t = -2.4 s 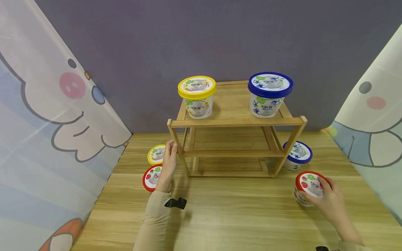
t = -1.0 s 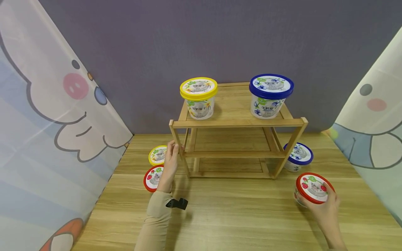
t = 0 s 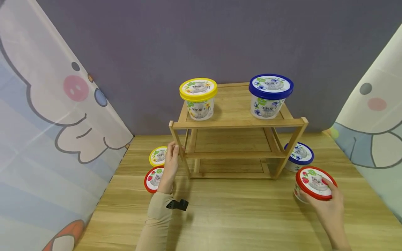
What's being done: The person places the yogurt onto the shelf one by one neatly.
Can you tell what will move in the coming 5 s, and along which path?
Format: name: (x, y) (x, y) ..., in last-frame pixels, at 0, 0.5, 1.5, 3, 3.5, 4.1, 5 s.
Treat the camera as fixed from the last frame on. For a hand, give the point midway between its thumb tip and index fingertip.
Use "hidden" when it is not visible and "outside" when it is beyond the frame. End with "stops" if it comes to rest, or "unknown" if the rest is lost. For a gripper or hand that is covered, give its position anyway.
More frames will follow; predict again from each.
yogurt tub with red lid: (313, 185) (306, 179) (271, 162) (226, 146) (215, 143) (206, 139) (205, 138)
right hand: (320, 188) (311, 181) (277, 166) (226, 146) (215, 140) (205, 131) (203, 131)

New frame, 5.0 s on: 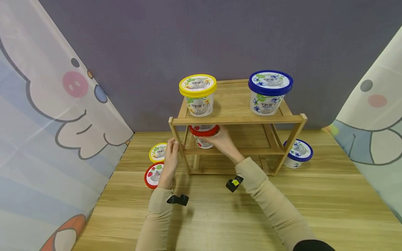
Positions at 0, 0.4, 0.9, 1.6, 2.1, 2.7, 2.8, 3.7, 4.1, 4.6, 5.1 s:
right hand: (202, 128) (202, 128) (202, 128) (207, 129) (217, 134) (234, 147) (238, 149) (275, 160) (293, 163) (302, 162) (305, 158)

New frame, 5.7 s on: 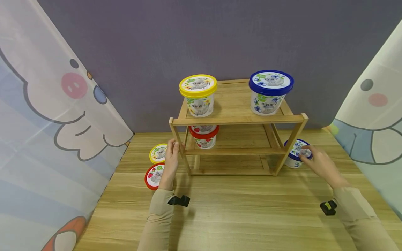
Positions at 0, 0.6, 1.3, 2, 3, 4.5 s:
right hand: (306, 153) (299, 151) (297, 152) (299, 152) stops

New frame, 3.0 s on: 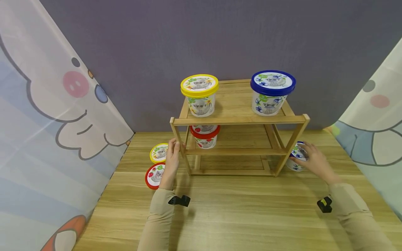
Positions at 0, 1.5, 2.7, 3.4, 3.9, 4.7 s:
yogurt tub with blue lid: (298, 155) (299, 157) (302, 158) (302, 159) (303, 159) (306, 158)
right hand: (299, 154) (301, 155) (304, 157) (307, 158) (308, 159) (313, 158)

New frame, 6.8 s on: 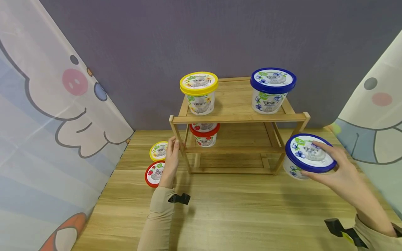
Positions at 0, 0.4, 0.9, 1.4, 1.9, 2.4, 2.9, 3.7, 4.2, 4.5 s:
yogurt tub with blue lid: (308, 157) (290, 152) (272, 144) (265, 138) (261, 134) stops
right hand: (315, 157) (296, 151) (276, 143) (269, 133) (266, 124) (265, 122) (264, 124) (263, 125) (267, 125) (274, 130)

